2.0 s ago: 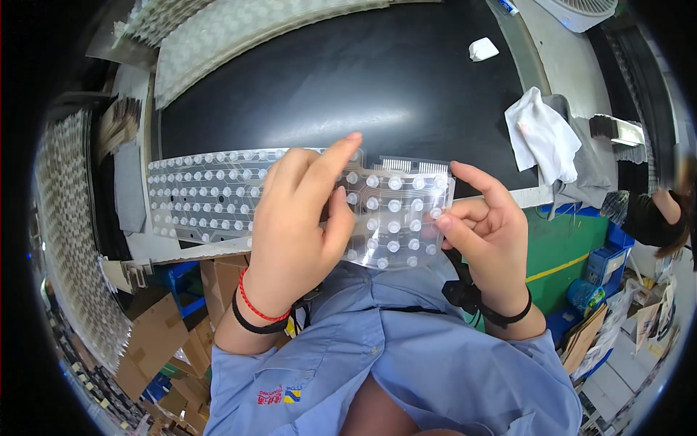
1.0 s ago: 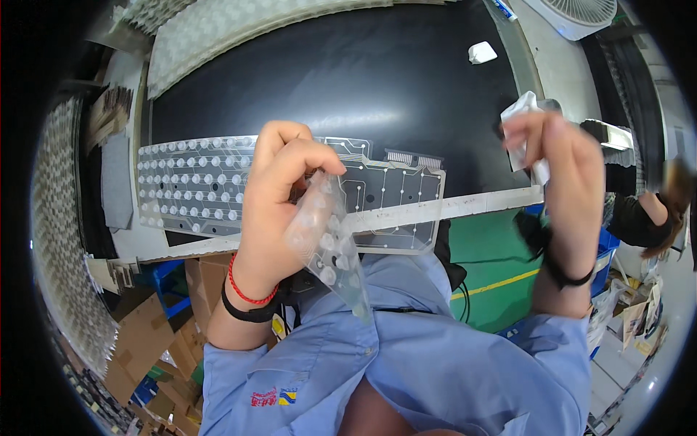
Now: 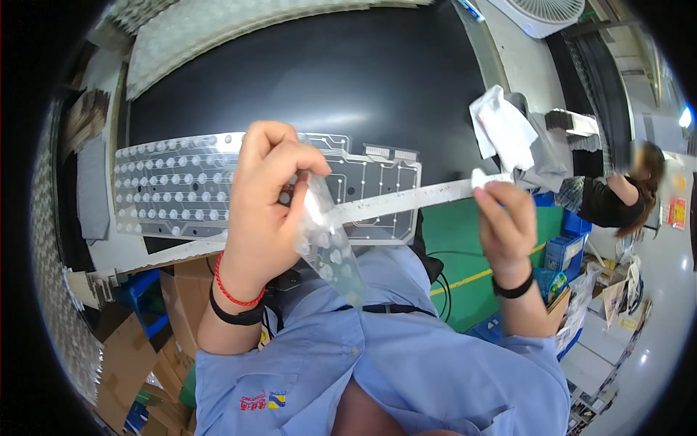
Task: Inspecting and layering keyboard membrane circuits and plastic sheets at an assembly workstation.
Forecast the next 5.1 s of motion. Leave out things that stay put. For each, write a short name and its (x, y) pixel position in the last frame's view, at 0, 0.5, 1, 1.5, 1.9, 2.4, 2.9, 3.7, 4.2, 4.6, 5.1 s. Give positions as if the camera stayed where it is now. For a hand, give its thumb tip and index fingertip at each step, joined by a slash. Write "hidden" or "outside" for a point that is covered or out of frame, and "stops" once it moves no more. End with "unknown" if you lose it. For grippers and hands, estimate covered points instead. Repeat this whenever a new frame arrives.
clear keyboard membrane with rubber domes: (261, 189) (273, 188) (275, 192) (276, 192) (271, 193) (260, 192) (257, 192) (260, 194) stops
small white eraser: (480, 180) (487, 192) (499, 213) (506, 214) (413, 159) (377, 165) (388, 161) (419, 158) (386, 176) (393, 171) (435, 56)
left hand: (305, 179)/(324, 174) (305, 173)/(312, 164) (307, 176)/(312, 168) (301, 175)/(311, 168) (307, 177)/(319, 169) stops
right hand: (484, 201)/(479, 190) (483, 210)/(485, 202) (492, 218)/(502, 206) (495, 218)/(510, 206) (409, 168)/(405, 150) (383, 176)/(375, 158) (397, 168)/(389, 156) (426, 170)/(414, 152) (402, 184)/(386, 168) (402, 183)/(393, 167) (435, 55)/(434, 42)

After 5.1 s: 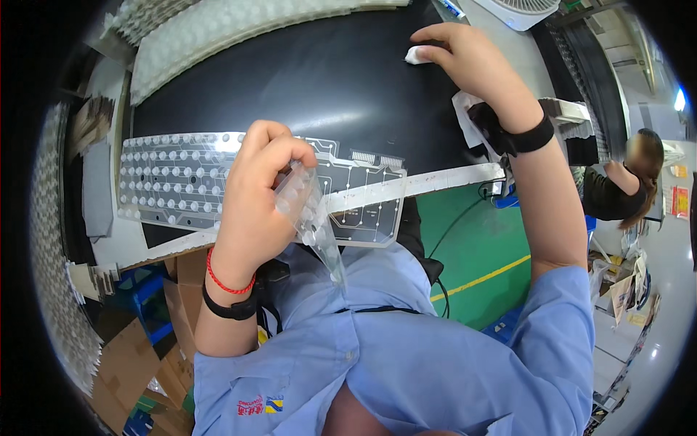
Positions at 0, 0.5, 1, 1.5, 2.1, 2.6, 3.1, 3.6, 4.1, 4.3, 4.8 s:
clear keyboard membrane with rubber domes: (257, 187) (256, 189) (257, 188) (251, 185) (252, 180) (249, 181) (248, 185) (254, 186) (253, 177) (260, 171) (272, 154)
white wiping cloth: (469, 118) (478, 94) (404, 110) (353, 122) (433, 114) (464, 117) (469, 131) stops
left hand: (302, 177)/(309, 166) (305, 179)/(310, 170) (301, 177)/(308, 168) (293, 175)/(301, 162) (295, 176)/(301, 161) (289, 178)/(296, 163) (285, 172)/(300, 153) (173, 249)/(152, 238) (134, 241)/(121, 227) (132, 234)/(124, 201) (111, 207)/(93, 191)
right hand: (417, 54)/(417, 43) (482, 75)/(472, 59) (412, 112)/(404, 110) (362, 171)/(336, 156) (442, 124)/(421, 105) (463, 125)/(461, 107) (405, 219)/(404, 217) (409, 235)/(418, 182) (416, 202)/(394, 183) (408, 192)/(405, 182) (480, 127)/(466, 107)

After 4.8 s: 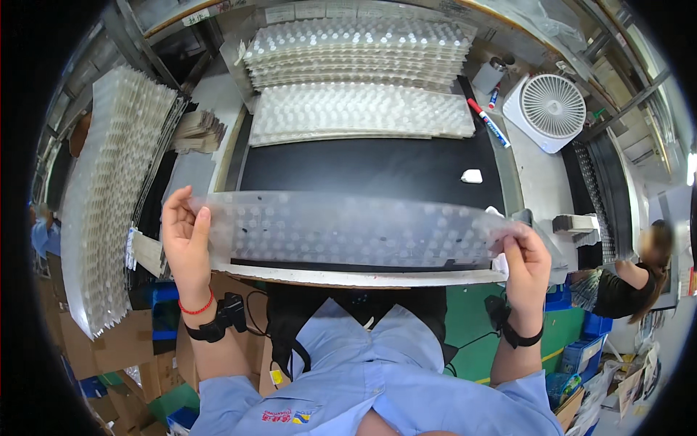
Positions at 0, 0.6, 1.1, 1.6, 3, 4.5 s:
clear keyboard membrane with rubber domes: (351, 230) (358, 41) (361, 36) (357, 36) (357, 36) hidden
clear keyboard membrane with rubber domes: (362, 110) (362, 110) (362, 110) (362, 110) (367, 114) (340, 229)
left hand: (206, 212)/(192, 190) (196, 212)/(194, 193) (222, 220)/(208, 200) (225, 220)/(214, 201) (230, 221)/(228, 210) (233, 226)/(231, 212)
right hand: (506, 239)/(499, 224) (493, 61)/(483, 51) (479, 46)/(474, 40) (454, 49)/(475, 28) (453, 109)/(469, 108) (451, 268)/(448, 256)

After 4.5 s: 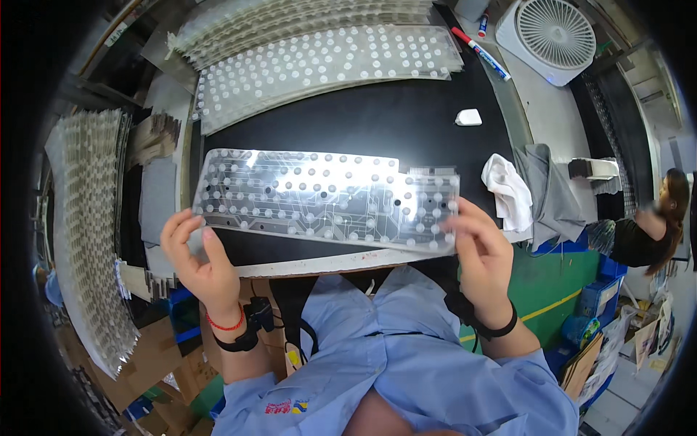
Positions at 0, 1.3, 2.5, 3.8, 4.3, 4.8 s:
small white eraser: (468, 118) (468, 118) (521, 237) (528, 236) (540, 234) (487, 232)
clear keyboard membrane with rubber domes: (325, 198) (311, 212) (312, 216) (311, 217) (313, 216) (312, 222)
left hand: (203, 230)/(196, 217) (346, 222)/(358, 201) (350, 238)/(345, 213) (339, 229)/(341, 212) (342, 231)/(339, 211) (345, 240)/(348, 224)
right hand: (456, 233)/(450, 220) (496, 181)/(504, 153) (516, 256)/(518, 241) (523, 240)/(520, 231) (532, 239)/(538, 234) (484, 235)/(485, 215)

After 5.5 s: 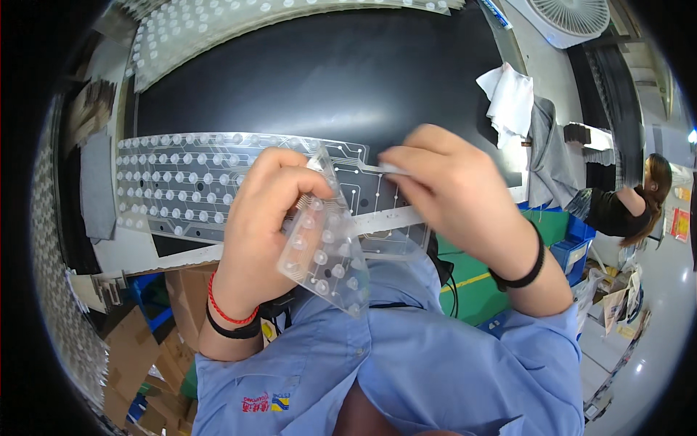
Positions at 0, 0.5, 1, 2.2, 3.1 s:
small white eraser: (394, 169) (451, 164) (387, 163) (459, 178) (408, 174)
clear keyboard membrane with rubber domes: (268, 192) (268, 191) (277, 190) (288, 193) (292, 193)
right hand: (400, 179)/(393, 163) (452, 174)/(448, 162) (404, 175)/(398, 168) (465, 186)/(461, 179) (422, 188)/(418, 179)

